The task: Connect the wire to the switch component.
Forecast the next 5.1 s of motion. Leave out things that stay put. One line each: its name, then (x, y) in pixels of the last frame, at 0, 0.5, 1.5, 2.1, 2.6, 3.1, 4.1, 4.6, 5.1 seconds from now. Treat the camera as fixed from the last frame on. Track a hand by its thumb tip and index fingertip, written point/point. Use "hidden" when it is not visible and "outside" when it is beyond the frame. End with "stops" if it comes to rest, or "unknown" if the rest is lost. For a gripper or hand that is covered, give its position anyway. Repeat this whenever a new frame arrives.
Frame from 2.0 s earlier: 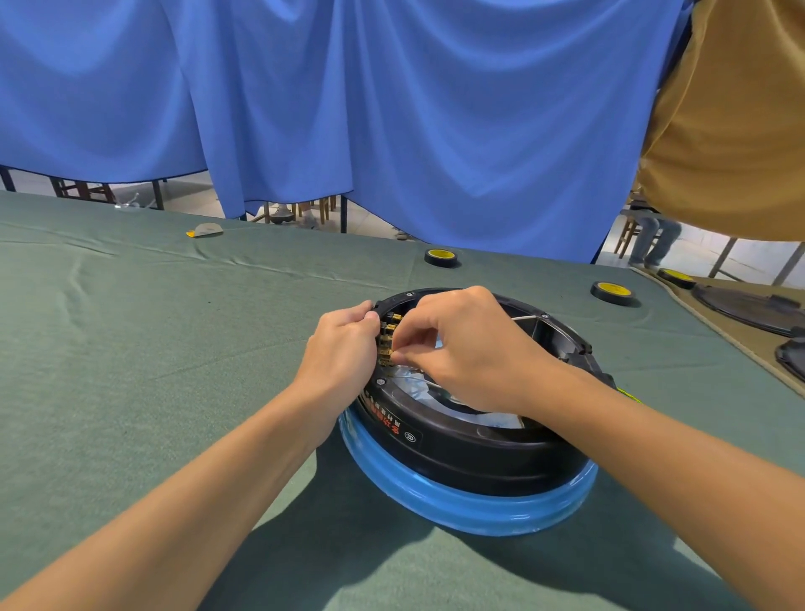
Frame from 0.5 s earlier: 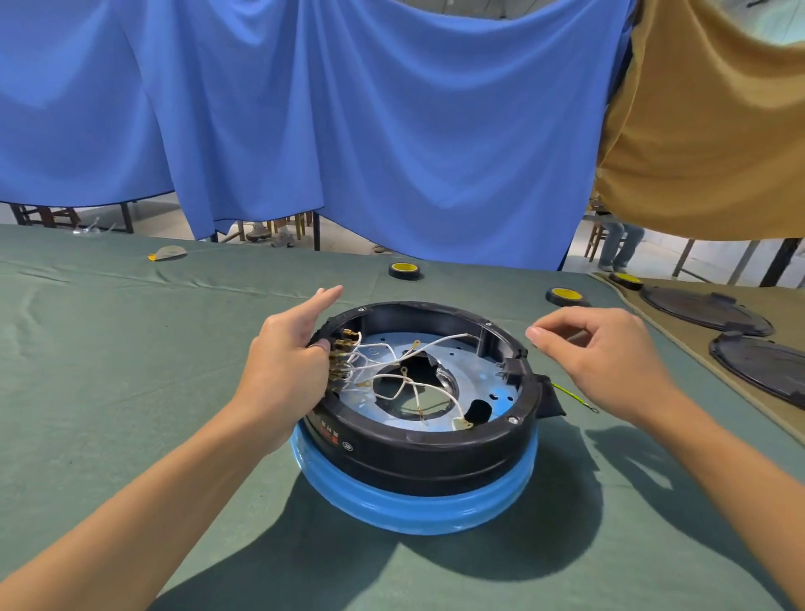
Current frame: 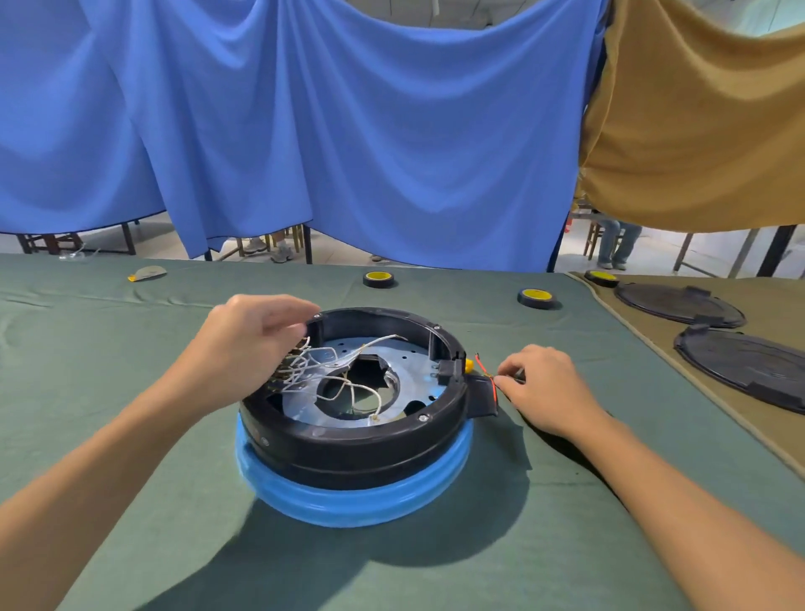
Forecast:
round black and blue appliance base: (355, 413) (345, 424) (345, 424) (345, 424) (345, 424) (345, 430) (341, 428) stops
yellow-green wire: hidden hidden (462, 327) (382, 307) (353, 375) hidden hidden hidden (414, 377)
left hand: (296, 327)/(324, 313) (393, 387)/(390, 407) (419, 334)/(435, 326) (405, 266)/(402, 257) (404, 374)/(405, 373) (414, 378)/(409, 377) (412, 371)/(413, 377) (419, 376)/(420, 379) (411, 376)/(405, 383)
right hand: (494, 374)/(494, 379) (503, 362)/(504, 373) (435, 340)/(429, 323) (458, 325)/(446, 338) (445, 349)/(444, 332) (450, 355)/(446, 339) (449, 355)/(440, 345) stops

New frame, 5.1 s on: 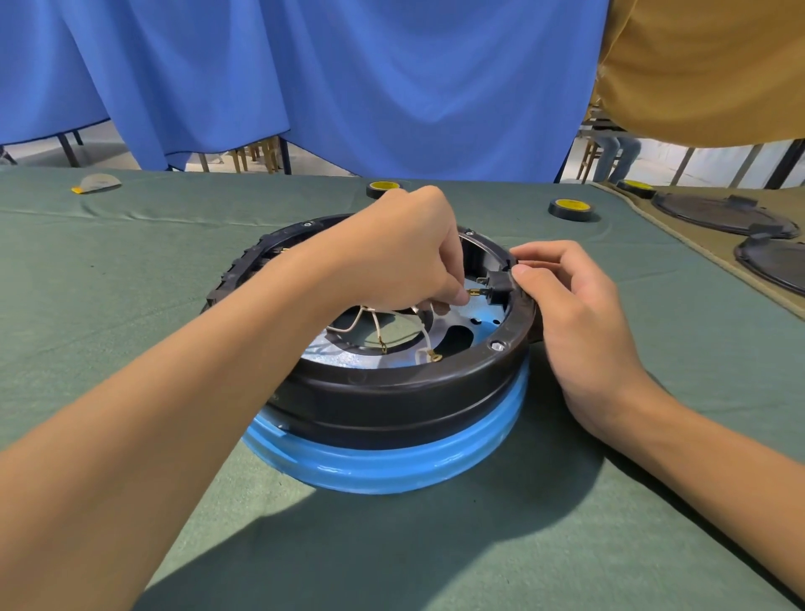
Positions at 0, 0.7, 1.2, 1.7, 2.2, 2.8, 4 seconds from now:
yellow-green wire: (474, 292) (476, 292) hidden hidden hidden hidden (445, 288)
red wire: hidden hidden hidden hidden (539, 300) (537, 294) (494, 200)
left hand: (465, 292)/(459, 301) (467, 290)/(460, 301) (467, 287)/(469, 294) (481, 295)/(478, 297) (556, 245)/(531, 243) (590, 293)/(550, 242) (503, 188)/(494, 204)
right hand: (515, 263)/(506, 251) (513, 263)/(503, 253) (512, 262)/(505, 253) (509, 266)/(506, 254) (541, 282)/(543, 279) (561, 291)/(563, 306) (551, 228)/(535, 246)

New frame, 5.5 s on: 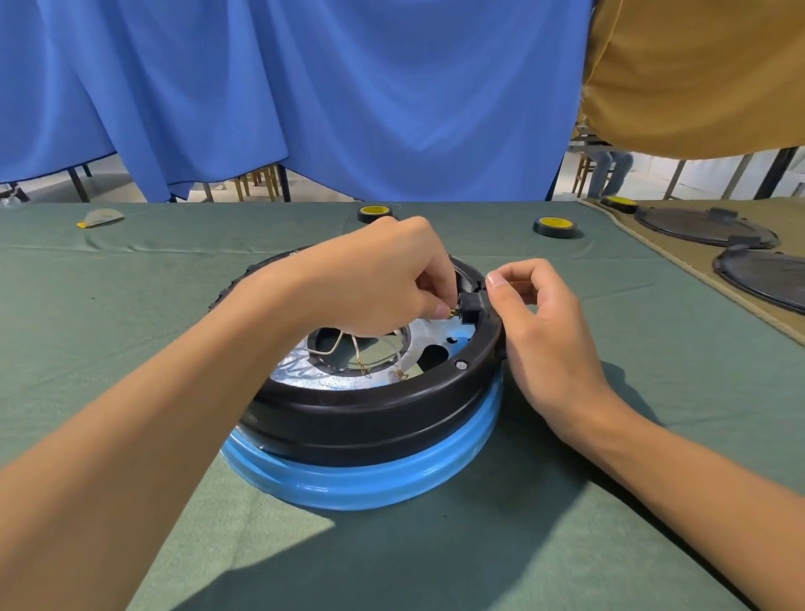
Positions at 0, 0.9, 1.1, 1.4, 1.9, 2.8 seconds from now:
round black and blue appliance base: (360, 380) (358, 379) (356, 379) (355, 379) (332, 320) (331, 290)
red wire: hidden hidden hidden (437, 309) (406, 288) (357, 254)
left hand: (447, 303)/(456, 314) (459, 304)/(461, 312) (460, 307)/(459, 312) (432, 309)/(449, 295) (447, 265)/(424, 276) (424, 307)/(390, 267)
right hand: (488, 271)/(486, 280) (482, 274)/(478, 272) (481, 278)/(477, 273) (449, 368)/(449, 253) (443, 316)/(459, 244) (479, 325)/(499, 328)

